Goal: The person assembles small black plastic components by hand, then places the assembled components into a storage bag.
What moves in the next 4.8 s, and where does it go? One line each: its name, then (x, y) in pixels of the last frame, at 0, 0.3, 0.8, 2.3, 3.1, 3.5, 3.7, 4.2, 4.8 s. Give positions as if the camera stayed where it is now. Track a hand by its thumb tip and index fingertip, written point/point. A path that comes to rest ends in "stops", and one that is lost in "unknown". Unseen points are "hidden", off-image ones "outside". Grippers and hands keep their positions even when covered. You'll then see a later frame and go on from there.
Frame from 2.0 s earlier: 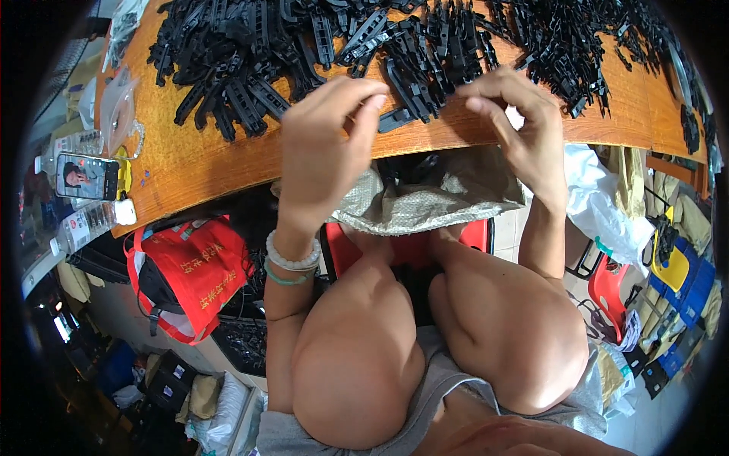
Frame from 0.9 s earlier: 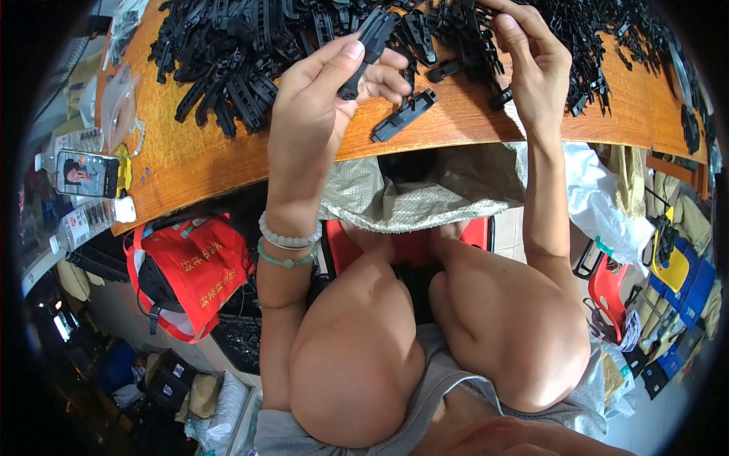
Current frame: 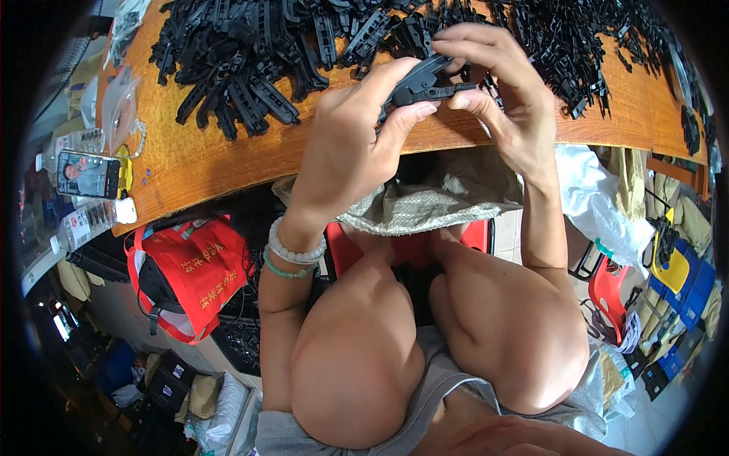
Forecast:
curved black plastic clip lever: (417, 78) (422, 82) (429, 91) hidden hidden hidden hidden hidden hidden
curved black plastic clip lever: hidden hidden hidden (369, 88) (415, 95) (428, 109) stops
narrow black plastic clip base: hidden hidden hidden (443, 35) (437, 106) (444, 114) (444, 114) (441, 113) (439, 111)
left hand: (426, 105)/(412, 68) (426, 112)/(417, 68) (424, 113)/(420, 75) (367, 107)/(354, 91) (425, 122)/(416, 87) (427, 130)/(426, 92) (426, 129)/(426, 95) (429, 129)/(423, 93) (426, 129)/(419, 94)
right hand: (446, 96)/(438, 52) (442, 102)/(432, 50) (438, 102)/(440, 69) (433, 49)/(423, 29) (439, 106)/(443, 71) (438, 123)/(441, 87) (438, 121)/(441, 91) (434, 121)/(441, 98) (436, 118)/(440, 98)

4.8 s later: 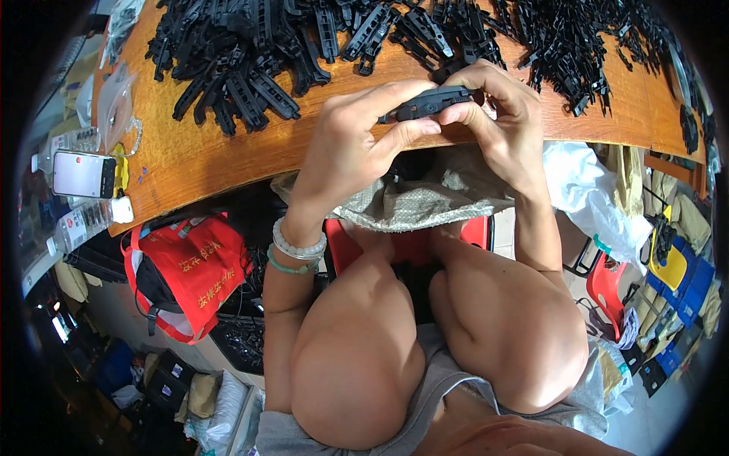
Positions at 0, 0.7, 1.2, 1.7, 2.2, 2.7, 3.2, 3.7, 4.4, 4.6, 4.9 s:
curved black plastic clip lever: hidden (376, 49) (390, 40) (414, 64) (425, 84) (424, 85) (431, 87) (418, 163) hidden hidden hidden
narrow black plastic clip base: hidden hidden (444, 58) (423, 88) (443, 97) (435, 94) (443, 94) hidden hidden hidden hidden
curved black plastic clip lever: hidden hidden hidden hidden hidden hidden hidden hidden (343, 16) (371, 30) (421, 64)
narrow black plastic clip base: hidden hidden hidden hidden hidden hidden hidden hidden (428, 32) (424, 52) (424, 85)
left hand: (429, 124)/(422, 90) (365, 45)/(364, 25) (381, 52)/(382, 36) (405, 73)/(410, 53) (422, 106)/(420, 68) (425, 107)/(418, 75) (430, 110)/(424, 75) (338, 59)/(346, 45) (343, 27)/(332, 19) (363, 31)/(365, 18) (413, 67)/(414, 63)
right hand: (439, 114)/(444, 94) (411, 40)/(395, 18) (453, 68)/(446, 44) (447, 90)/(433, 74) (451, 93)/(448, 65) (447, 93)/(447, 67) (448, 93)/(451, 73) (442, 150)/(430, 121) (439, 35)/(417, 19) (444, 63)/(422, 42) (448, 88)/(432, 74)

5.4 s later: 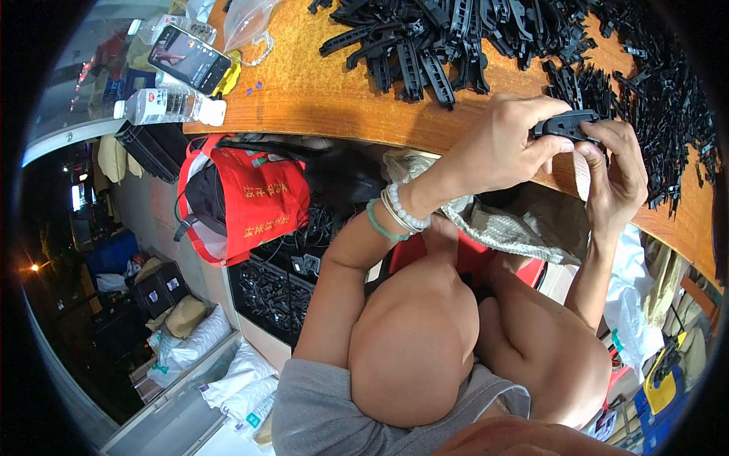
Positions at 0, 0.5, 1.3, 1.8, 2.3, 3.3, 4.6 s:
curved black plastic clip lever: (566, 122) (543, 132) hidden hidden hidden hidden hidden
narrow black plastic clip base: (575, 135) (556, 146) hidden hidden hidden hidden hidden
curved black plastic clip lever: hidden hidden hidden (531, 99) (544, 106) (557, 150) hidden
narrow black plastic clip base: hidden hidden hidden (584, 132) (558, 148) (565, 161) hidden
left hand: (564, 146)/(572, 118) (540, 144)/(552, 128) (527, 77)/(531, 67) (523, 99)/(537, 96) (546, 111)/(550, 97) (550, 167)/(559, 136) (517, 65)/(530, 51)
right hand: (580, 141)/(586, 124) (554, 153)/(563, 120) (559, 145)/(562, 136) (576, 130)/(582, 126) (568, 158)/(569, 142) (562, 164)/(574, 143) (564, 106)/(572, 97)

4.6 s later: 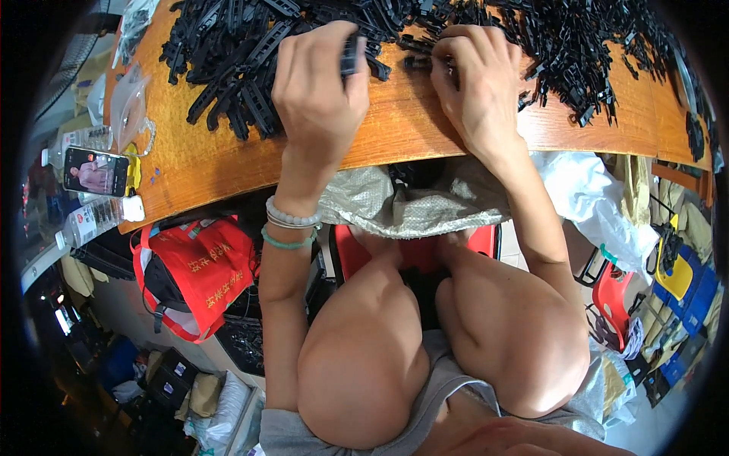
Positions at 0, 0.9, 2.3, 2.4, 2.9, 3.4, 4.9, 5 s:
curved black plastic clip lever: (350, 55) (406, 88) (432, 129) (428, 131) hidden hidden hidden hidden
narrow black plastic clip base: (426, 64) (432, 130) (447, 135) (442, 138) hidden hidden hidden hidden
curved black plastic clip lever: hidden hidden hidden hidden (339, 76) (341, 71) (443, 116) (440, 134)
narrow black plastic clip base: hidden hidden hidden hidden (417, 44) (423, 43) (459, 121) (453, 140)
left hand: (363, 48)/(364, 28) (415, 85)/(416, 81) (435, 151)/(430, 115) (429, 153)/(424, 120) (331, 56)/(337, 40) (351, 72)/(335, 65) (448, 140)/(445, 106) (438, 143)/(434, 119)
right hand: (439, 63)/(443, 50) (441, 139)/(435, 121) (447, 136)/(448, 110) (445, 137)/(446, 109) (434, 54)/(434, 44) (437, 57)/(440, 48) (455, 124)/(460, 100) (453, 141)/(454, 120)

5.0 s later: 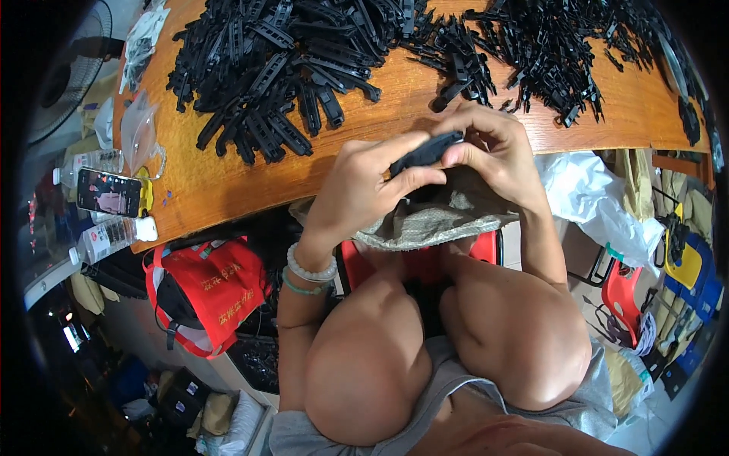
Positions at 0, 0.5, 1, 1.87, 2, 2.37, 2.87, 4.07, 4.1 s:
curved black plastic clip lever: hidden hidden hidden (419, 108) (426, 107) (429, 114) (432, 139) hidden hidden
narrow black plastic clip base: hidden hidden (470, 33) (430, 124) (435, 121) (443, 124) (443, 143) hidden hidden
left hand: (424, 158)/(419, 135) (348, 94)/(335, 95) (360, 103)/(341, 99) (400, 106)/(412, 96) (405, 112)/(415, 99) (440, 141)/(425, 109) (435, 160)/(429, 131) (408, 110)/(390, 95) (406, 111)/(388, 96)
right hand: (439, 154)/(438, 135) (447, 65)/(449, 56) (467, 44)/(474, 22) (444, 129)/(437, 118) (445, 127)/(442, 116) (455, 128)/(454, 117) (443, 146)/(443, 123) (456, 91)/(449, 78) (453, 92)/(447, 78)

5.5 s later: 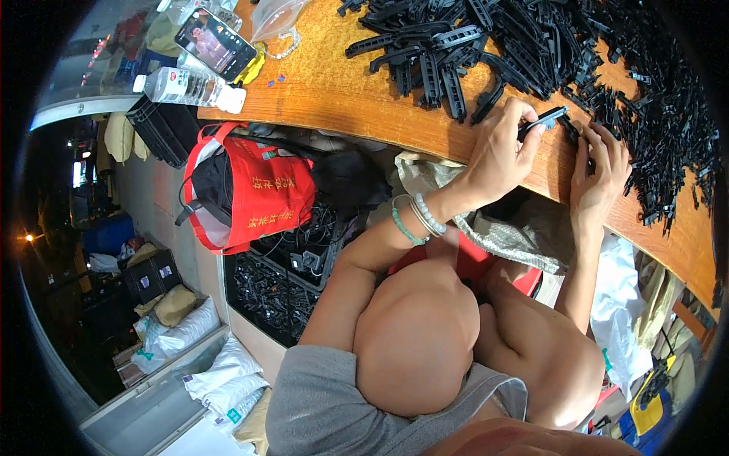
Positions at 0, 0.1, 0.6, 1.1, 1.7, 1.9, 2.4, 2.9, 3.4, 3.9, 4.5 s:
curved black plastic clip lever: (543, 121) (543, 120) (542, 124) (536, 120) (556, 159) (551, 162) (555, 177) (545, 177) hidden hidden hidden
narrow black plastic clip base: (583, 144) (579, 143) (580, 142) (583, 147) (552, 173) (553, 175) (561, 192) (553, 188) hidden hidden hidden
curved black plastic clip lever: (487, 100) (487, 100) (487, 100) (487, 100) (487, 100) (487, 100) (487, 100) (487, 100) (494, 104) (537, 113) (575, 158)
narrow black plastic clip base: hidden hidden hidden hidden (587, 140) (587, 140) (587, 140) (587, 140) (582, 138) (588, 135) (581, 172)
left hand: (538, 127)/(528, 119) (537, 127)/(528, 120) (535, 129)/(527, 122) (532, 129)/(525, 120) (541, 152)/(549, 155) (547, 184)/(549, 159) (542, 191)/(551, 166) (534, 192)/(539, 169) (482, 104)/(500, 97) (529, 117)/(532, 110) (565, 176)/(575, 146)
right hand: (583, 140)/(587, 132) (576, 145)/(582, 138) (578, 146)/(584, 134) (584, 157)/(592, 148) (566, 181)/(568, 171) (565, 181)/(571, 173) (560, 191)/(577, 167) (557, 192)/(571, 170) (579, 143)/(588, 135) (589, 153)/(594, 147) (576, 175)/(585, 165)

